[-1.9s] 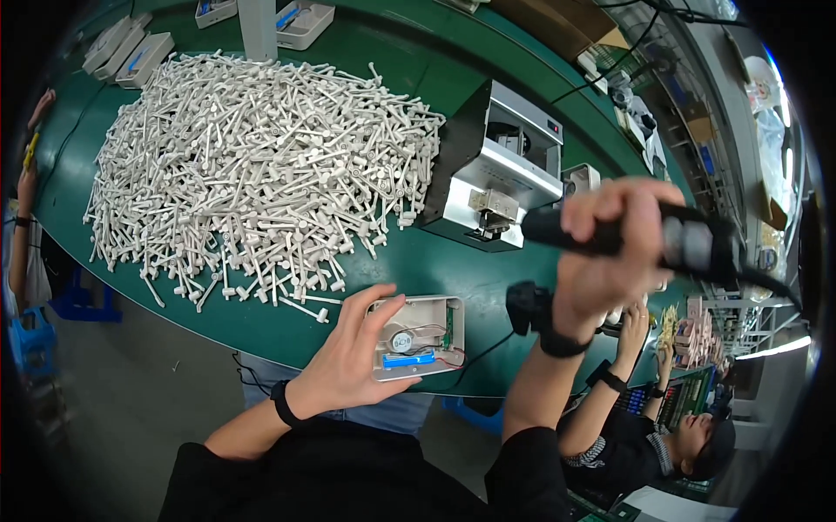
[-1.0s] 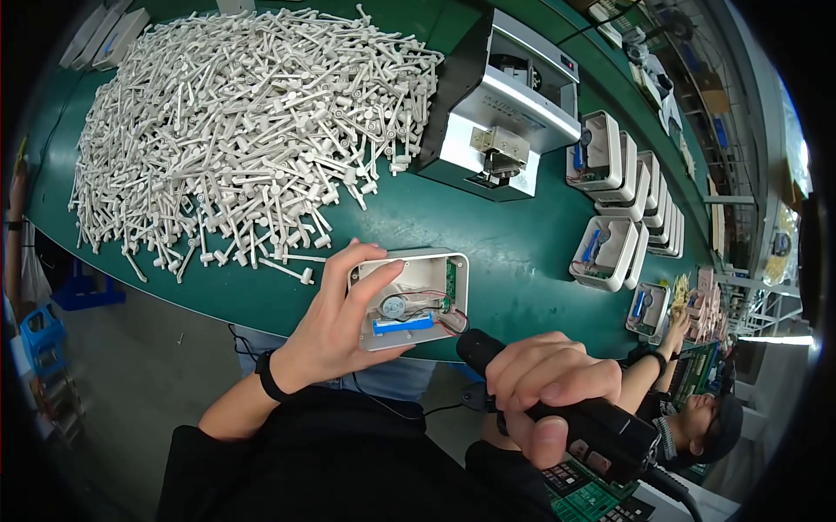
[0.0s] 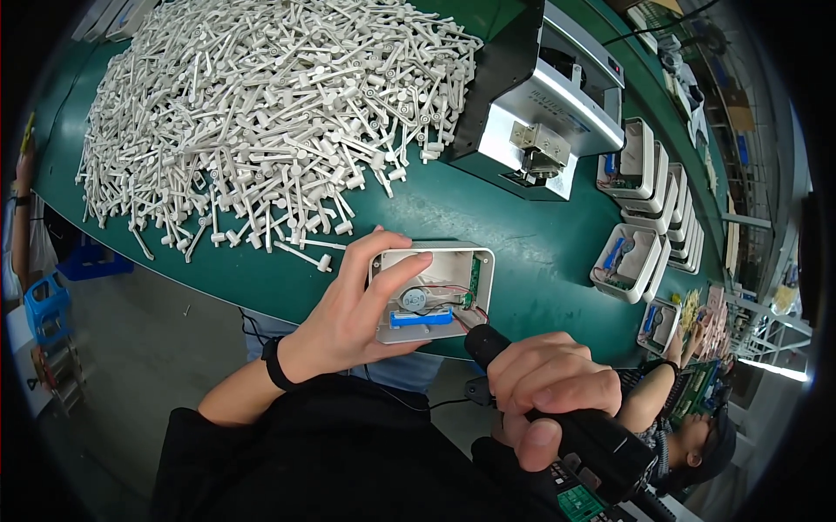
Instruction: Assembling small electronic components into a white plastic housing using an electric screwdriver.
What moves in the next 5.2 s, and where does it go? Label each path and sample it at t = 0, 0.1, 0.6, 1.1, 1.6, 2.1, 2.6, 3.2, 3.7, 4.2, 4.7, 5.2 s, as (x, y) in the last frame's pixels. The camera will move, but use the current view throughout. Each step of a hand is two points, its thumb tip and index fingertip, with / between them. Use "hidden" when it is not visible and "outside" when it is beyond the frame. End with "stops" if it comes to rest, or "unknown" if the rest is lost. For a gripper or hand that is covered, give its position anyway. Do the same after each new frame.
black electric screwdriver: (559, 415) (555, 414) (610, 418) (633, 108) (633, 116) stops
white plastic housing: (431, 294) (429, 295) (431, 287) (423, 293) (520, 339) (585, 242) (623, 265) stops
white plastic housing: outside outside outside outside outside outside outside hidden (171, 292) (230, 301) (247, 289) (265, 310)
left hand: (414, 337)/(430, 257) (413, 337)/(429, 256) (417, 335)/(424, 254) (415, 343)/(413, 266) (429, 336)/(505, 202) outside outside unknown
right hand: (519, 433)/(549, 397) (519, 435)/(546, 395) (621, 459)/(655, 389) (637, 107)/(665, 102) (554, 368)/(577, 329) (570, 270)/(621, 240) (609, 291)/(661, 270) (387, 3)/outside (389, 13)/(407, 9) outside (327, 7)/(329, 2) (377, 78)/(374, 60)

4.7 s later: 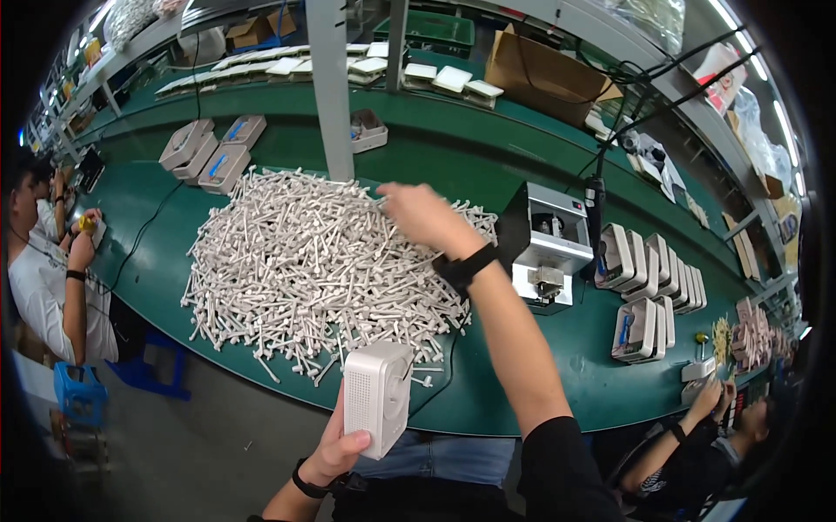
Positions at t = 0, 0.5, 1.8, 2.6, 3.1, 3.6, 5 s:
black electric screwdriver: (593, 224) (593, 224) (593, 224) (595, 238) (630, 281) (602, 367) (565, 365)
white plastic housing: (378, 398) (396, 407) (489, 385) (535, 403) (521, 397) stops
small white plastic arm: hidden (439, 253) (499, 406) hidden hidden hidden hidden
left hand: (366, 436)/(367, 370) (376, 442)/(407, 384) (467, 385)/(491, 374) (512, 430)/(535, 364) (501, 431)/(497, 369) stops
right hand: (396, 205)/(394, 199) (442, 259)/(437, 246) (511, 411)/(516, 403) (590, 215)/(593, 211) (642, 250)/(647, 236) (634, 373)/(642, 341) (569, 377)/(588, 356)

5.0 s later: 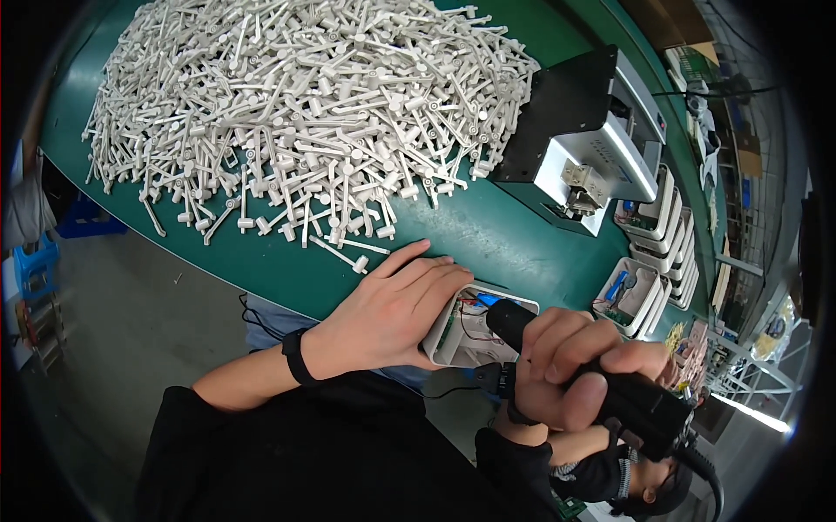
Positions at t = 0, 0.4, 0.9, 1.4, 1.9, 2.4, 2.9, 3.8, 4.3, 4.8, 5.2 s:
black electric screwdriver: (590, 377) (689, 425) (671, 120) stops
white plastic housing: (477, 328) (478, 314) (506, 256) (595, 279) (610, 293) (634, 299) stops
white plastic housing: outside outside outside outside outside outside (329, 259) (371, 281) (429, 309) (498, 334) (478, 345)
small white plastic arm: hidden hidden hidden hidden hidden hidden (439, 209) (455, 232) (440, 334) hidden hidden
left hand: (447, 362)/(466, 276) (449, 353)/(469, 265) (508, 306)/(521, 289) (573, 300)/(569, 275) (497, 0)/outside unknown
right hand: (586, 396)/(615, 358) (695, 415)/(734, 343) (656, 215)/(679, 200) (585, 311)/(605, 314) (604, 316)/(618, 328) (468, 252)/(475, 230) (434, 223)/(453, 214) (447, 274)/(455, 266) (424, 368)/(431, 357) (494, 366)/(499, 349) (656, 224)/(658, 210)

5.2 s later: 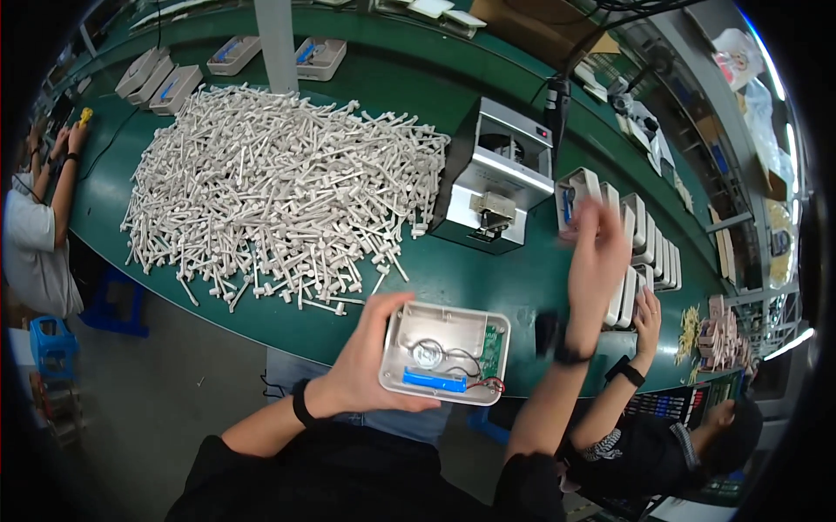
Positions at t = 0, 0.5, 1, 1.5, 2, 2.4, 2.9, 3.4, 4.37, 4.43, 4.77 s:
black electric screwdriver: (554, 120) (625, 200) (584, 196) (581, 364) (575, 353) (568, 355) (562, 356) (612, 367) (563, 170) stops
white plastic housing: (445, 352) (445, 339) (441, 325) (437, 325) (437, 324) (435, 325) (434, 324) (433, 322) (567, 307) (570, 298) (584, 294)
white plastic housing: (320, 57) (320, 57) (320, 57) (320, 57) (320, 57) (320, 57) (320, 57) (320, 57) (320, 57) (320, 57) (407, 59)
left hand: (433, 408)/(411, 296) (443, 385)/(418, 300) (443, 375)/(405, 290) (436, 372)/(407, 290) (424, 365)/(407, 288) (423, 364)/(407, 289) (424, 362)/(406, 287) (423, 360)/(402, 280) (420, 122)/(397, 89) (416, 99)/(379, 64) (420, 67)/(383, 49)
right hand: (573, 213)/(576, 203) (622, 176)/(628, 169) (578, 175)/(583, 158) (617, 400)/(637, 366) (533, 376)/(559, 343) (530, 356)/(551, 334) (512, 350)/(538, 333) (606, 388)/(632, 316) (559, 331)/(580, 296) (566, 321)/(593, 291) (565, 304)/(584, 278)

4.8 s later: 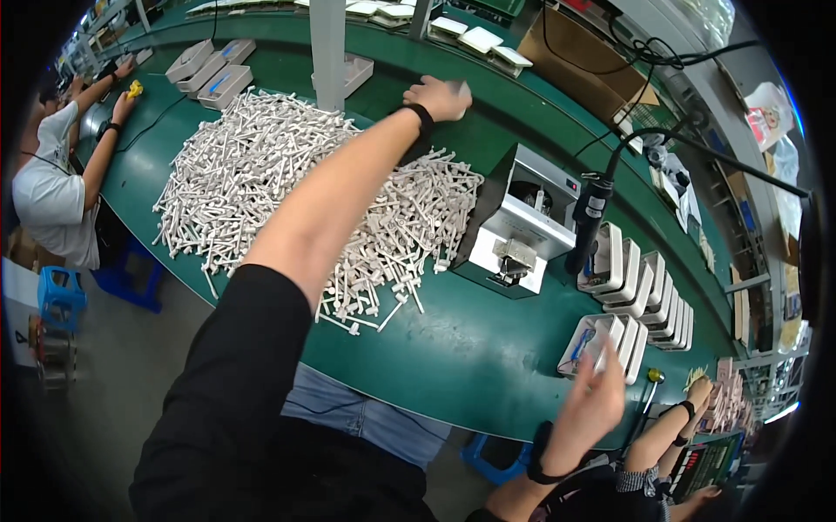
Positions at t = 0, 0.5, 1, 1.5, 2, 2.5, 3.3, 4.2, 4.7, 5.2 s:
black electric screwdriver: (587, 222) (587, 222) (587, 222) (587, 222) (587, 222) (587, 222) (618, 277) (496, 369) (504, 354) (635, 234)
white plastic housing: (451, 98) (349, 181) (354, 290) (390, 339) (396, 343) (404, 338) (440, 368) (429, 364) (427, 364) (427, 372)
small white plastic arm: hidden hidden (411, 352) (401, 376) (408, 379) (414, 365) hidden hidden hidden hidden
left hand: (463, 103)/(429, 81) (310, 142)/(392, 147) (303, 280)/(366, 256) (337, 375)/(393, 311) (344, 379)/(399, 317) (385, 374)/(422, 313) (420, 403)/(429, 327) (424, 403)/(431, 324) (426, 403)/(431, 324) (419, 396)/(424, 328)
right hand: (570, 356)/(592, 333) (410, 278)/(423, 281) (417, 353)/(412, 337) (419, 359)/(419, 359) (432, 357)/(427, 368) (481, 325)/(486, 336) (604, 241)/(622, 232) (471, 359)/(508, 334) (475, 333)/(503, 321) (640, 228)/(652, 215)

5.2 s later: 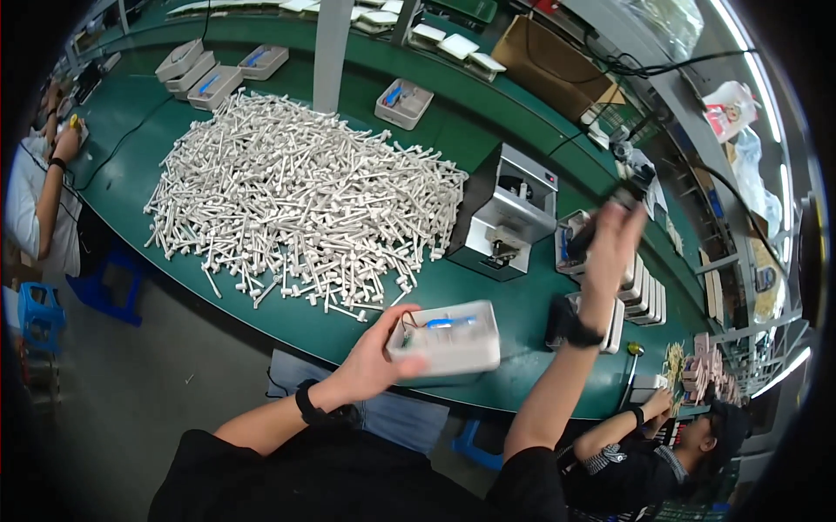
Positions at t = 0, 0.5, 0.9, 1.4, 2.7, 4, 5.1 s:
black electric screwdriver: (607, 215) (568, 210) (568, 210) (568, 210) (568, 210) (568, 210) (587, 235)
white plastic housing: (444, 339) (475, 302) (558, 325) (574, 322) (567, 314) stops
white plastic housing: (404, 103) (404, 103) (404, 103) (432, 106) (369, 298) (412, 292) (446, 314)
left hand: (431, 370)/(426, 309) (460, 333)/(471, 314) (455, 270)/(456, 250) (441, 129)/(406, 94) (356, 300)/(402, 300) (402, 320)/(437, 317) (435, 372)/(432, 303)
right hand: (612, 209)/(622, 199) (491, 344)/(522, 307) (541, 358)/(554, 355) (561, 350)/(572, 360) (446, 349)/(443, 341) (454, 352)/(459, 349) (583, 202)/(586, 196)

